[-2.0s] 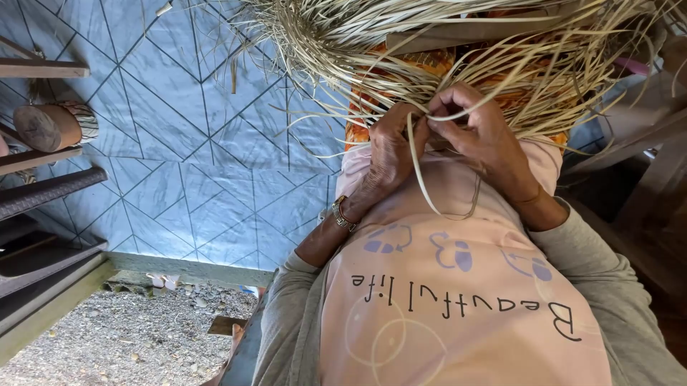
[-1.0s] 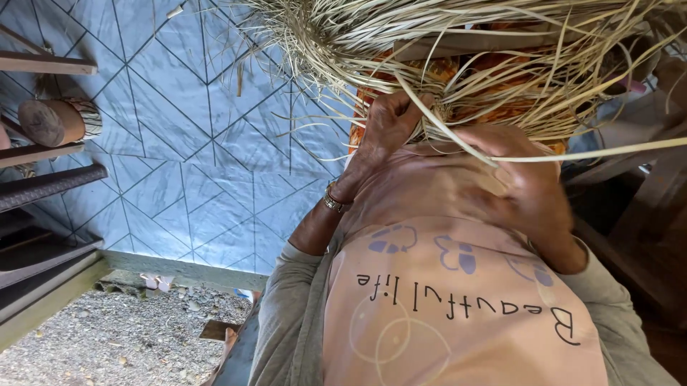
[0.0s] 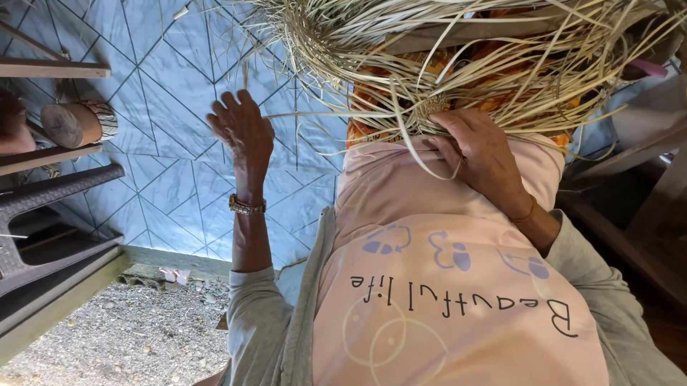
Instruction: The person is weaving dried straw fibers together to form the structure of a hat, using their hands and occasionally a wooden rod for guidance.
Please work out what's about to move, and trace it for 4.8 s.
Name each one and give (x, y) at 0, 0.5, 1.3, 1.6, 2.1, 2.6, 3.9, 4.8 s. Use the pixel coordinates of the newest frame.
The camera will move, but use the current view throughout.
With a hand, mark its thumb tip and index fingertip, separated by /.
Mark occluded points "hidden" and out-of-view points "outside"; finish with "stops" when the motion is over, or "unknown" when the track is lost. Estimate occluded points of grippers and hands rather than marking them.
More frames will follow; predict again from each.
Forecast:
partly woven straw hat with loose fibers: (432, 105) (434, 105) (428, 111) (427, 110) (429, 111) (424, 110) (403, 104) (399, 99)
left hand: (260, 123)/(244, 104) (418, 102)/(410, 102) (402, 110)/(404, 115) (406, 110)/(408, 119) (407, 115)/(409, 114) (405, 113)/(404, 115) (388, 107)/(388, 106) (386, 107)/(393, 107)
right hand: (433, 140)/(430, 116) (431, 141)/(428, 115) (431, 140)/(426, 119) (432, 141)/(429, 120) (431, 150)/(425, 125) (499, 135)/(478, 101) (393, 89)/(397, 91) (399, 116)/(399, 114)

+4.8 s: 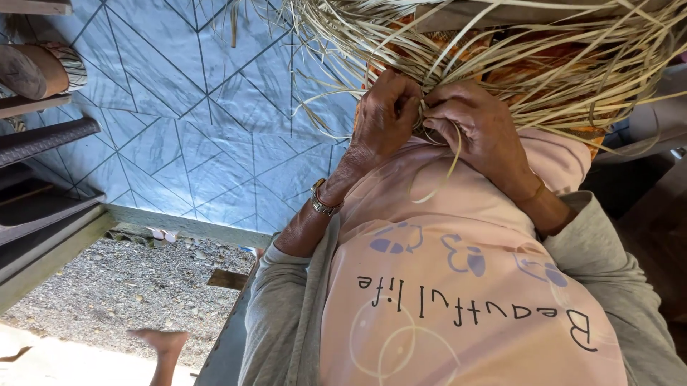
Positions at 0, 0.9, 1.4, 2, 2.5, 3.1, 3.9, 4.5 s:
partly woven straw hat with loose fibers: (426, 94) (437, 104) (443, 104) (446, 111) (457, 114) (461, 118) stops
left hand: (408, 100)/(417, 101) (425, 120)/(428, 122) (430, 121)/(431, 117) (432, 120)/(439, 123) (438, 127)/(446, 130) (451, 112)/(457, 111) (450, 116)/(454, 116) (455, 114)/(463, 116)
right hand: (426, 117)/(426, 114) (430, 130)/(446, 132) (433, 130)/(450, 131) (440, 133)/(442, 137) (464, 139)/(459, 138) (439, 171)/(452, 167) (458, 130)/(467, 138) (461, 126)/(461, 127)

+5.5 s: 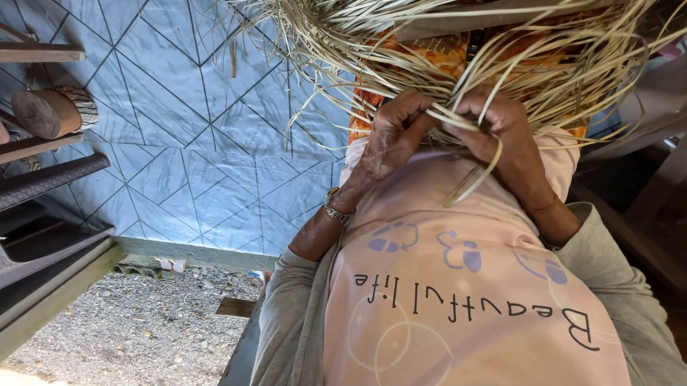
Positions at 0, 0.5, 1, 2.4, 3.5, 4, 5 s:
partly woven straw hat with loose fibers: (443, 112) (450, 103) (460, 95) (463, 96) (442, 110) (444, 105) (457, 112)
left hand: (435, 111)/(440, 114) (438, 104)/(441, 103) (445, 100)/(442, 96) (469, 133)/(474, 127) (429, 109)/(438, 115) (438, 105)/(437, 111) (455, 123)/(449, 122)

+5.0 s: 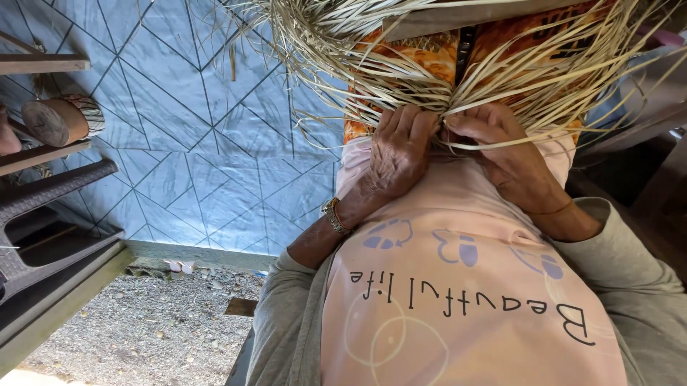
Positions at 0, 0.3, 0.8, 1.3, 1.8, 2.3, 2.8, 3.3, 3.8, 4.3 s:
left hand: (439, 124)/(434, 122) (440, 123)/(437, 117) (430, 119)/(433, 117) (430, 113)/(434, 109) (437, 114)/(440, 117) (438, 114)/(436, 123) (428, 109)/(438, 103) (426, 105)/(437, 100) (428, 112)/(432, 118) (435, 104)/(431, 90)
right hand: (448, 122)/(452, 128) (442, 121)/(444, 122) (447, 119)/(454, 103) (445, 134)/(450, 133) (442, 133)/(442, 132) (483, 121)/(474, 127) (450, 127)/(452, 121) (448, 136)/(450, 124) (575, 123)/(574, 115) (630, 42)/(650, 44)

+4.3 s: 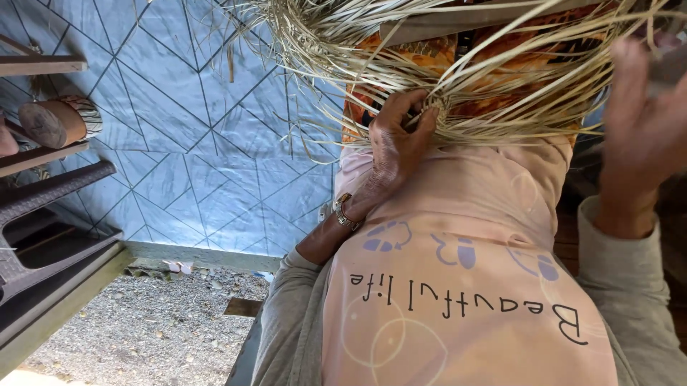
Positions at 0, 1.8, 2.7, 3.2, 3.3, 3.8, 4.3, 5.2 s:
partly woven straw hat with loose fibers: (440, 107) (439, 98) (415, 117) (413, 126) (414, 125) (431, 122) (435, 127) (440, 121)
left hand: (434, 108)/(430, 95) (426, 97)/(418, 92) (412, 127)/(417, 122) (413, 119)/(410, 123) (414, 117)/(410, 127) (422, 135)/(420, 138) (424, 139)/(423, 143) (425, 122)/(425, 126)
right hand: (627, 50)/(647, 52) (525, 134)/(517, 125) (416, 133)/(417, 128) (416, 148)/(418, 147) (416, 147)/(418, 147) (428, 144)/(433, 149) (448, 129)/(448, 129) (449, 140)/(454, 138)

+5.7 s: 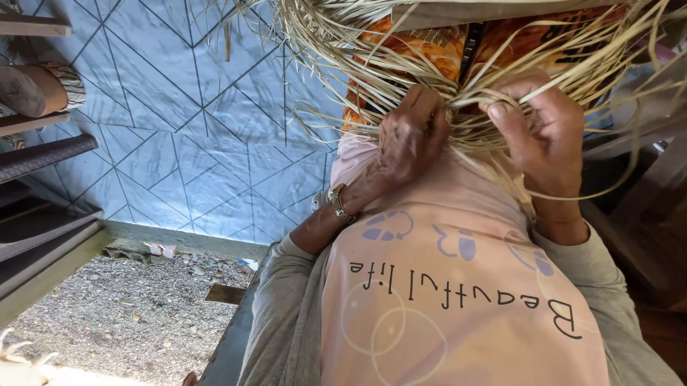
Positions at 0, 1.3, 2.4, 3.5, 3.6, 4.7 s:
left hand: (433, 111)/(436, 117) (439, 97)/(440, 91) (444, 89)/(430, 85) (430, 100)/(429, 106) (428, 102)/(429, 108) (436, 109)/(439, 112)
right hand: (490, 103)/(486, 101) (573, 265)/(584, 236) (587, 155)/(575, 159) (522, 119)/(531, 92) (461, 126)/(455, 108) (442, 116)/(447, 108)

